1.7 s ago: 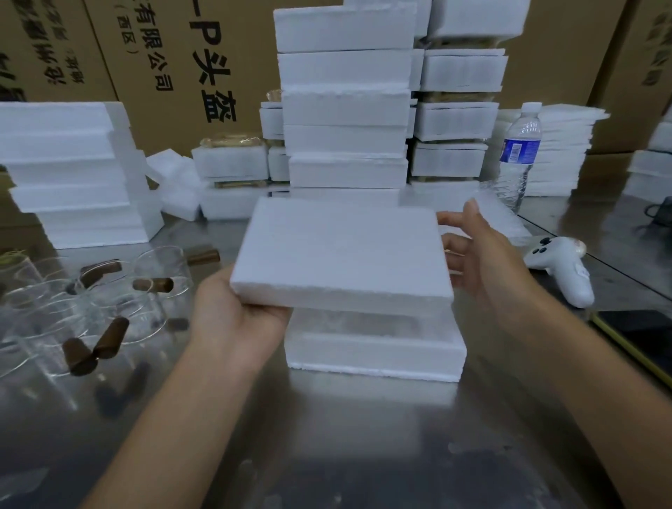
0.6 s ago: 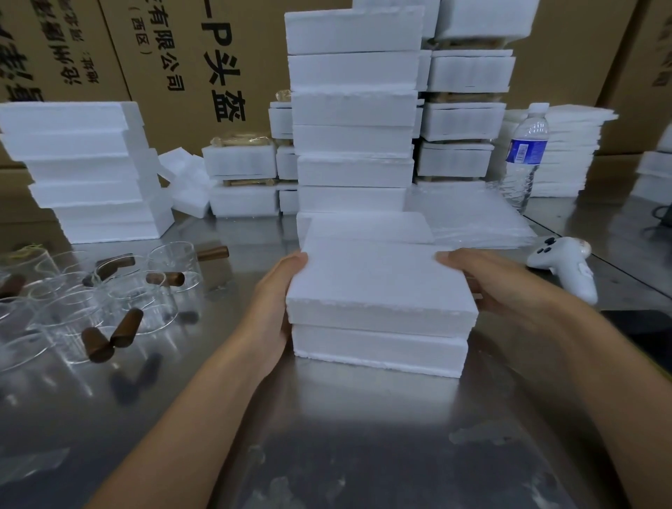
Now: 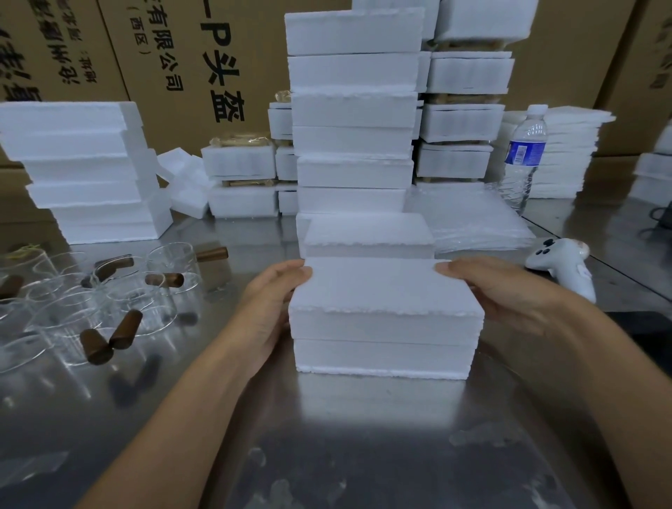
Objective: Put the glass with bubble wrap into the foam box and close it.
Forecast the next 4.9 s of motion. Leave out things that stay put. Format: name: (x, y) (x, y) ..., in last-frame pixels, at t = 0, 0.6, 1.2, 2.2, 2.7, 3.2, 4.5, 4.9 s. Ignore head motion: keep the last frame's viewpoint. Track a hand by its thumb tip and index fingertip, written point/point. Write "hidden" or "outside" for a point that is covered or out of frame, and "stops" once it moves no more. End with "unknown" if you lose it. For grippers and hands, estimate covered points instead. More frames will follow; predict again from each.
white foam box lid: (385, 296) (371, 284) (371, 165) (372, 184) stops
white foam box base: (382, 358) (366, 347) (371, 207) (369, 223) stops
white foam box lid: (69, 117) (69, 117) (69, 117) (69, 117) (69, 117) (69, 117) (323, 229) (394, 271)
white foam box base: (71, 144) (71, 144) (71, 144) (71, 144) (71, 144) (71, 144) (271, 278) (370, 322)
left hand: (309, 270)/(311, 265) (297, 248)/(306, 269) (313, 136)/(307, 146) (293, 260)/(285, 269) unknown
right hand: (430, 267)/(422, 275) (429, 250)/(432, 293) (418, 138)/(425, 171) (311, 105)/(316, 86) unknown

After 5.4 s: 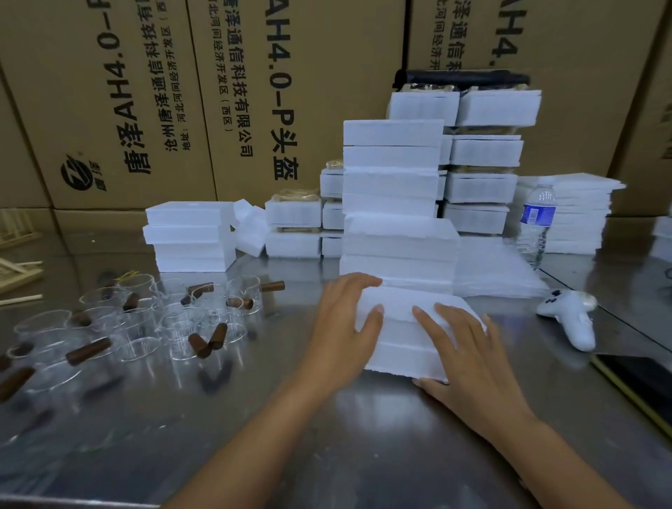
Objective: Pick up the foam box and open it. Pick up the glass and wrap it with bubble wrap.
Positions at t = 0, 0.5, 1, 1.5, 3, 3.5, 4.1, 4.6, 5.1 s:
white foam box lid: (412, 317) (410, 323) (285, 279) (301, 323) (289, 328) stops
white foam box base: (404, 359) (408, 358) (408, 358) (428, 357) (434, 341) stops
glass cup with wooden handle: (246, 294) (246, 294) (246, 294) (246, 294) (246, 294) hidden hidden (379, 281) (362, 276)
left hand: (379, 300)/(383, 276) (393, 340)/(397, 299) (307, 301)/(293, 304) (316, 320)/(304, 333) unknown
right hand: (417, 395)/(419, 310) (444, 335)/(459, 287) (458, 332)/(457, 302) (465, 339)/(470, 344) unknown

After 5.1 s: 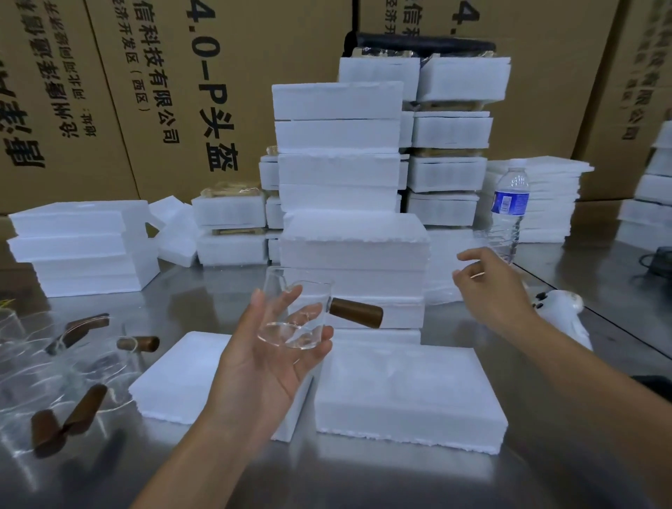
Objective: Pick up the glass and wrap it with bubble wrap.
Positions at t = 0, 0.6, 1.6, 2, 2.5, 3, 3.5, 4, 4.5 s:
glass cup with wooden handle: (295, 309) (288, 305) (274, 303) (247, 293) (171, 279) (308, 325) (358, 311) (380, 294) (432, 243)
clear bubble wrap bag: (454, 271) (471, 263) (446, 235) (414, 180) (330, 340) (336, 368) (336, 368) (344, 356) (329, 356)
left hand: (268, 283)/(309, 288) (260, 296)/(300, 286) (241, 285)/(291, 286) (212, 274)/(266, 273) (133, 277)/(202, 258) (281, 318)/(318, 280) (349, 360)/(338, 305) (403, 361)/(384, 341) (362, 342)/(354, 367)
right hand: (455, 267)/(452, 254) (435, 284)/(439, 266) (484, 204)/(476, 216) (444, 200)/(439, 199) (310, 399)/(315, 403) (370, 347)/(354, 318) (401, 322)/(389, 307) (420, 308)/(414, 286) (453, 285)/(448, 265)

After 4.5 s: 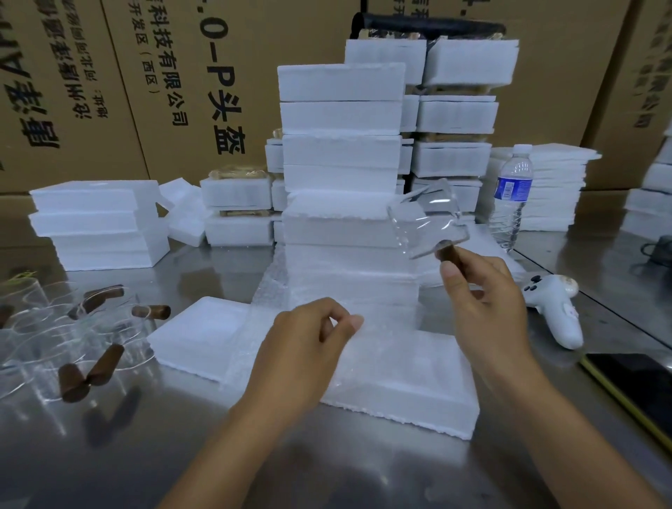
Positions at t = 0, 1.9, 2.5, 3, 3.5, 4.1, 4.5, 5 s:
glass cup with wooden handle: (427, 220) (378, 320) (363, 311) (345, 301) (327, 307) (281, 289) (297, 285) (353, 316)
clear bubble wrap bag: (326, 320) (325, 316) (356, 327) (392, 340) (396, 341) (345, 270) (348, 266) (391, 293)
left hand: (357, 311)/(349, 333) (387, 321)/(373, 330) (325, 272)/(281, 248) (324, 309)/(336, 289) (319, 284)/(345, 284) (239, 270)/(322, 266) (271, 272)/(322, 267) (375, 333)/(349, 271)
right hand: (445, 261)/(441, 241) (402, 344)/(392, 343) unknown

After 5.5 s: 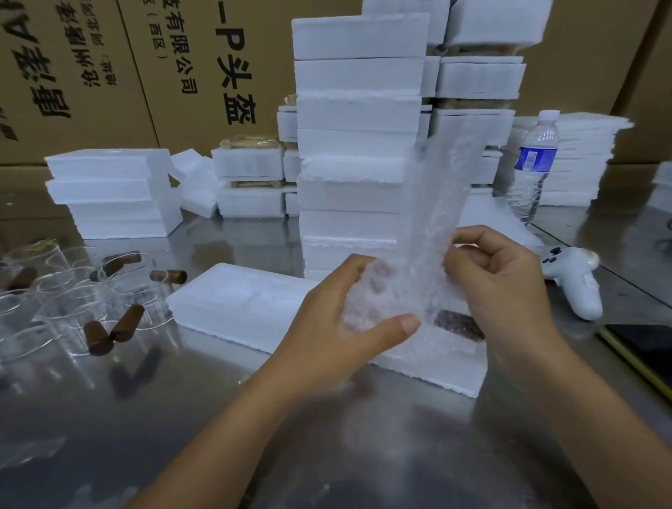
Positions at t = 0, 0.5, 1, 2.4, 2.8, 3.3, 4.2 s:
glass cup with wooden handle: (388, 299) (368, 290) (390, 308) (380, 299) (359, 275) (378, 277) (375, 304)
clear bubble wrap bag: (415, 268) (373, 257) (400, 274) (382, 295) (367, 272) (381, 277) (379, 303)
left hand: (420, 316)/(401, 272) (411, 300)/(376, 264) (423, 329)/(391, 269) (419, 325)/(390, 260) (390, 283)/(349, 272) (350, 247)/(335, 228) (350, 289)/(372, 272)
right hand: (432, 243)/(431, 247) (393, 281)/(383, 285) (398, 285)/(405, 247) (403, 277)/(371, 309) (428, 241)/(417, 240) (432, 246)/(430, 251) (410, 293)/(410, 289)

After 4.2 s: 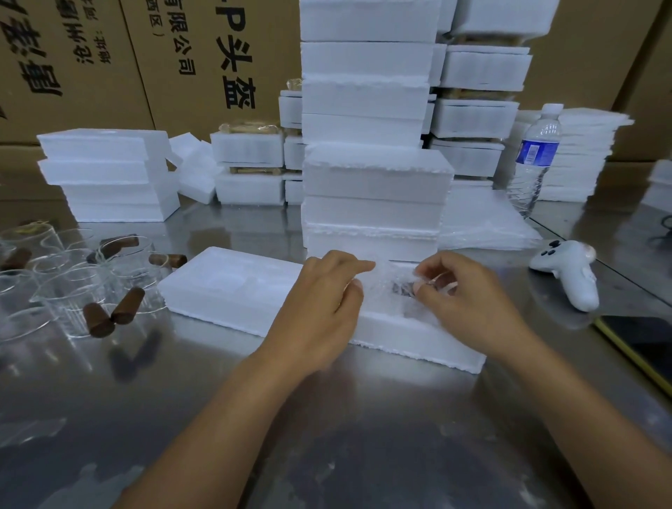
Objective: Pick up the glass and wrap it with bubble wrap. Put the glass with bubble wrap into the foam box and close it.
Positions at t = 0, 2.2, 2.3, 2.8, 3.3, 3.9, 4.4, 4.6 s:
white foam box lid: (233, 289) (309, 207) (348, 232) (408, 271) (396, 274) (391, 281) stops
white foam box base: (407, 327) (407, 327) (407, 327) (407, 327) (407, 327) (387, 343) stops
left hand: (354, 275)/(376, 260) (226, 210)/(233, 182) (266, 231)/(278, 204) (312, 233)/(324, 229) (312, 249)/(322, 239) (310, 258)/(321, 248) (312, 259)/(331, 263) (312, 259)/(332, 264)
right hand: (412, 281)/(413, 277) (471, 222)/(449, 242) (493, 209)/(457, 226) (478, 217)/(465, 232) (463, 230)/(440, 251) (449, 242)/(434, 261) (451, 245)/(435, 271) (455, 238)/(430, 263)

